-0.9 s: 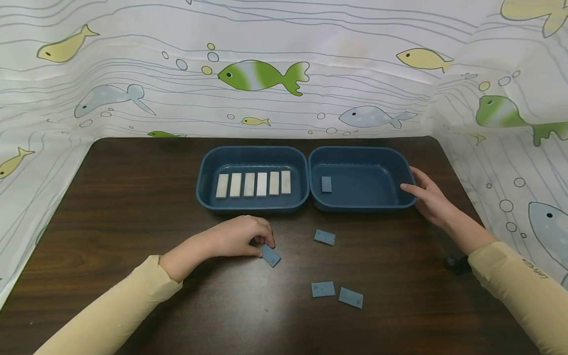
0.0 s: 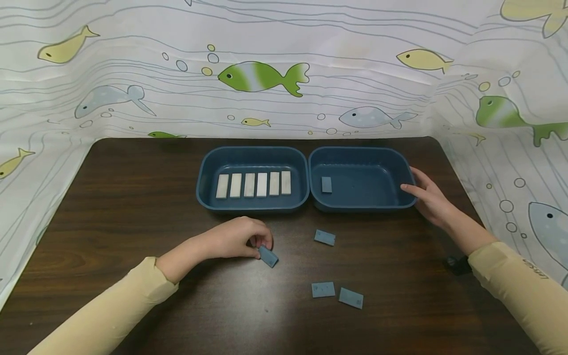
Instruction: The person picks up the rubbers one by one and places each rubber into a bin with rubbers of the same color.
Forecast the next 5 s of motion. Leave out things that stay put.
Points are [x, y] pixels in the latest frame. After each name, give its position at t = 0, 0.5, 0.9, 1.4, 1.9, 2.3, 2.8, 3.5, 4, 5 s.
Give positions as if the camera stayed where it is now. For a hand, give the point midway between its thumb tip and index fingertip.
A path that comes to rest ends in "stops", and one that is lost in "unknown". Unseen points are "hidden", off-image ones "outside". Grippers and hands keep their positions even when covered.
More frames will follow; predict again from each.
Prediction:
blue rectangular rubber: [268, 256] [271, 255] [278, 243] [298, 225] [323, 201] [333, 185] [340, 175] [341, 179] [339, 182] [339, 184]
left hand: [259, 256] [262, 254] [268, 244] [293, 224] [319, 196] [331, 179] [341, 169] [341, 172] [340, 176] [340, 178]

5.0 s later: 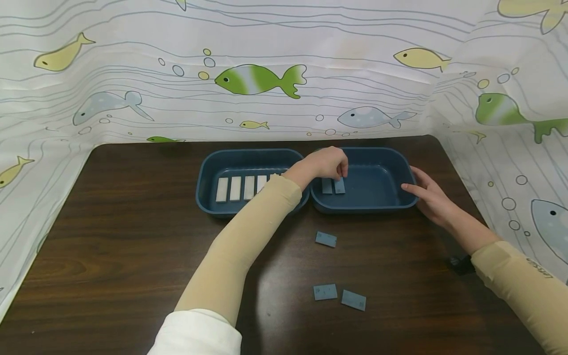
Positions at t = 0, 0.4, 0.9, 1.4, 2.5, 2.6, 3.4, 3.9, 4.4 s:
left hand: [339, 178] [340, 177] [342, 170] [345, 169] [342, 201] [341, 204] [328, 232] [327, 241] [327, 243]

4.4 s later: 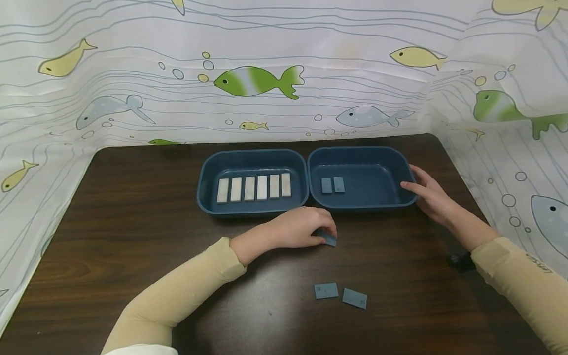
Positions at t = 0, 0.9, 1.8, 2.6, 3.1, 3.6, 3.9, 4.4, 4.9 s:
blue rectangular rubber: [328, 239] [327, 238] [327, 241] [326, 242] [327, 244] [334, 242] [339, 234] [345, 204] [348, 187]
left hand: [327, 242] [322, 240] [321, 243] [320, 245] [320, 248] [327, 242] [334, 234] [340, 202] [346, 182]

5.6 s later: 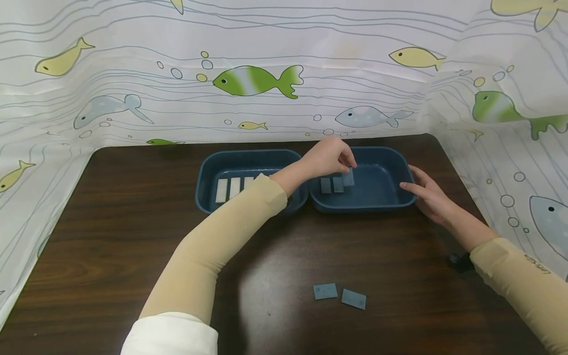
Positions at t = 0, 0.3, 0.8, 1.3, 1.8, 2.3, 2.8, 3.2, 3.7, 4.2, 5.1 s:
left hand: [349, 169] [348, 171] [349, 175] [352, 177] [351, 175] [350, 177] [350, 177] [350, 177] [350, 176] [350, 173] [355, 181]

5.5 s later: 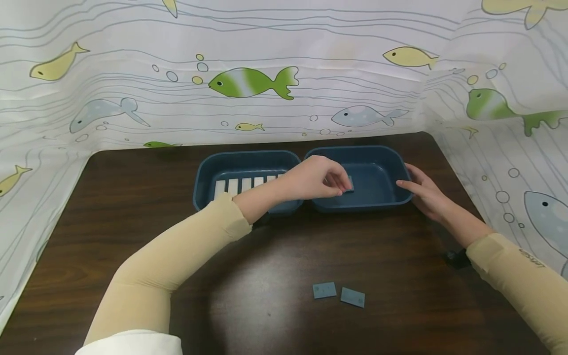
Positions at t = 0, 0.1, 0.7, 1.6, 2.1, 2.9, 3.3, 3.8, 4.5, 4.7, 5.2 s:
left hand: [342, 193] [339, 197] [329, 228] [317, 274] [316, 284] [317, 294] [318, 297] [316, 294] [313, 294] stops

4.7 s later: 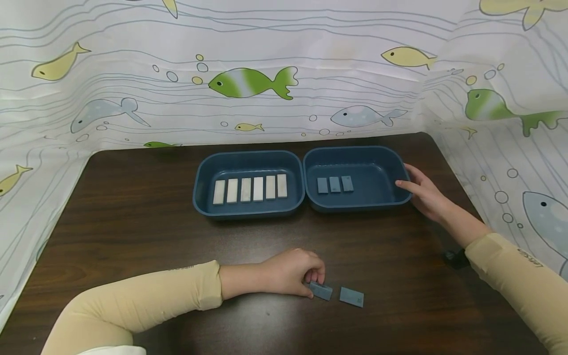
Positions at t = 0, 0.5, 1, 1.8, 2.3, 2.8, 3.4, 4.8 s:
blue rectangular rubber: [321, 291] [320, 288] [319, 274] [327, 248] [337, 230] [349, 208] [361, 183] [372, 160]
left hand: [312, 295] [311, 291] [313, 274] [323, 247] [333, 228] [347, 204] [359, 177] [373, 152]

